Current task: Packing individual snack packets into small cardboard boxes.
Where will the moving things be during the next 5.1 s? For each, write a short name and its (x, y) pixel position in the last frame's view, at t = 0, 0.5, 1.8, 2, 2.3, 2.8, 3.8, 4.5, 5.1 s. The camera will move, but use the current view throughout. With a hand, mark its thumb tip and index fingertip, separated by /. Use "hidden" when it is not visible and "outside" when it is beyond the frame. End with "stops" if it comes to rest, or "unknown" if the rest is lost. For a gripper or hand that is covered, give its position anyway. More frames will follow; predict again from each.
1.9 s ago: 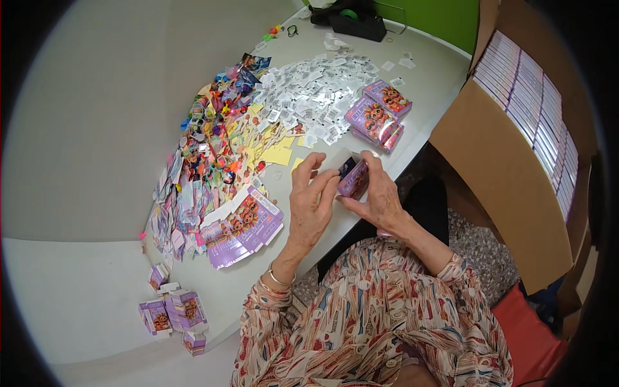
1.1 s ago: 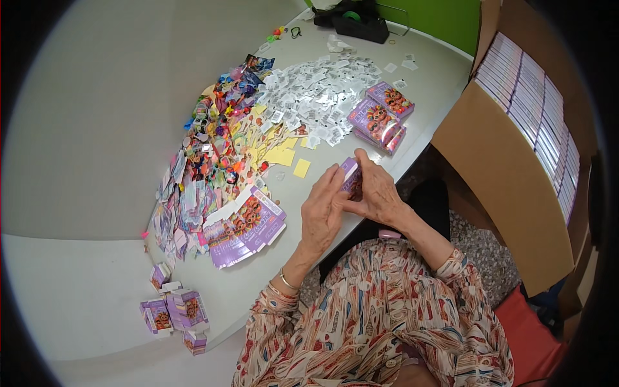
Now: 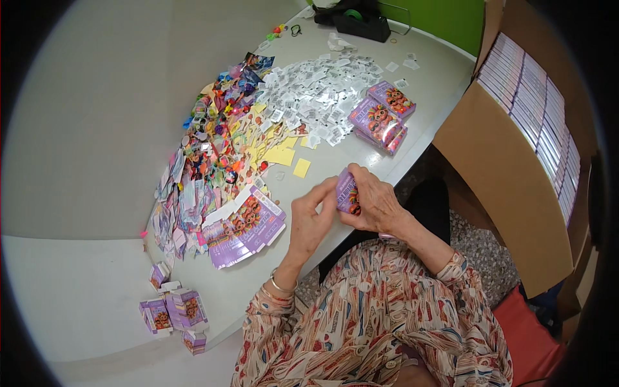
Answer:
purple printed cardboard box: (348, 193) (345, 193) (374, 162) (374, 165) (374, 167) (375, 127) (381, 117) stops
purple printed cardboard box: (256, 216) (256, 216) (256, 216) (256, 216) (256, 216) (256, 216) (258, 215) (310, 196) (325, 185)
left hand: (331, 193)/(333, 180) (331, 198)/(327, 182) (351, 158)/(359, 149) (352, 161)/(360, 151) (355, 173)/(358, 160) (358, 163)/(353, 147) (281, 246)/(253, 207) (330, 237)/(308, 180) (312, 193)/(314, 190)
right hand: (345, 210)/(351, 163) (340, 208)/(346, 163) (363, 177)/(384, 126) (364, 181)/(383, 128) (363, 184)/(382, 131) (367, 146)/(384, 99) outside (330, 194)/(329, 184) (320, 207)/(342, 154)

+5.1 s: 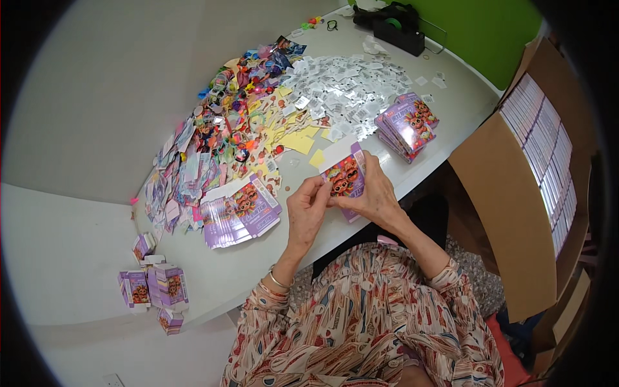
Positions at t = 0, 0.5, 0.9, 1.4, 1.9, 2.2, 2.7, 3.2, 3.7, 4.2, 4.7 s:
purple printed cardboard box: (346, 179) (349, 188) (352, 197) (359, 217) (362, 214) (360, 218) (361, 219) (367, 224) (355, 161) stops
purple printed cardboard box: (252, 205) (252, 205) (252, 205) (252, 205) (252, 205) (252, 205) (252, 205) (252, 205) (254, 207) (313, 196) (331, 194)
left hand: (327, 185)/(330, 183) (332, 195)/(323, 173) (330, 196)/(333, 185) (343, 223)/(342, 177) (346, 216)/(345, 181) (334, 200)/(338, 190) (332, 201)/(335, 192) (341, 214)/(344, 196) (262, 210)/(239, 192) (305, 184)/(299, 186) (310, 197)/(304, 177)
right hand: (333, 201)/(363, 152) (338, 206)/(352, 176) (342, 214)/(349, 185) (353, 221)/(347, 214) (352, 210)/(348, 203) (350, 213)/(349, 209) (349, 215)/(351, 211) (351, 208)/(353, 211) (354, 170)/(369, 139) (304, 225)/(330, 168) (324, 217)/(335, 182)

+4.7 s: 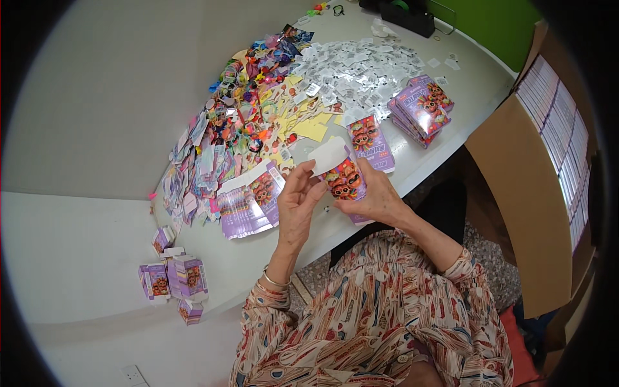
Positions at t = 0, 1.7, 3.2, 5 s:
purple printed cardboard box: (345, 181) (365, 211) (363, 198) (382, 175)
left hand: (324, 185)/(317, 164) (337, 193)/(341, 183) (313, 137)/(312, 133) (310, 124)/(309, 120)
right hand: (339, 205)/(349, 169) (358, 229)/(355, 203) (362, 220)/(370, 172) (381, 200)/(388, 150)

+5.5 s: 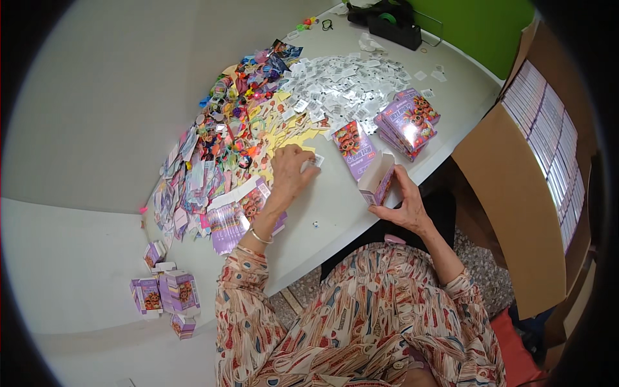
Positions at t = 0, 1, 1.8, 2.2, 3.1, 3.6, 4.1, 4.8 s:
purple printed cardboard box: (379, 180) (373, 182) (367, 182) (364, 184) (336, 193) stops
pale blue flat packet: hidden hidden hidden hidden (186, 183) (198, 171) (215, 165) (215, 165)
left hand: (315, 169)/(311, 161) (319, 135)/(319, 128) (321, 135)/(318, 132) (311, 142)/(312, 138) (316, 186)/(319, 172) (211, 177)/(197, 180) (218, 175)/(213, 169) (247, 186)/(235, 168)
right hand: (373, 210)/(384, 164) (370, 210)/(380, 164) (367, 210)/(377, 163) (362, 212)/(375, 166) (337, 216)/(344, 174) (333, 209)/(345, 169) (335, 215)/(346, 171) (338, 215)/(349, 172)

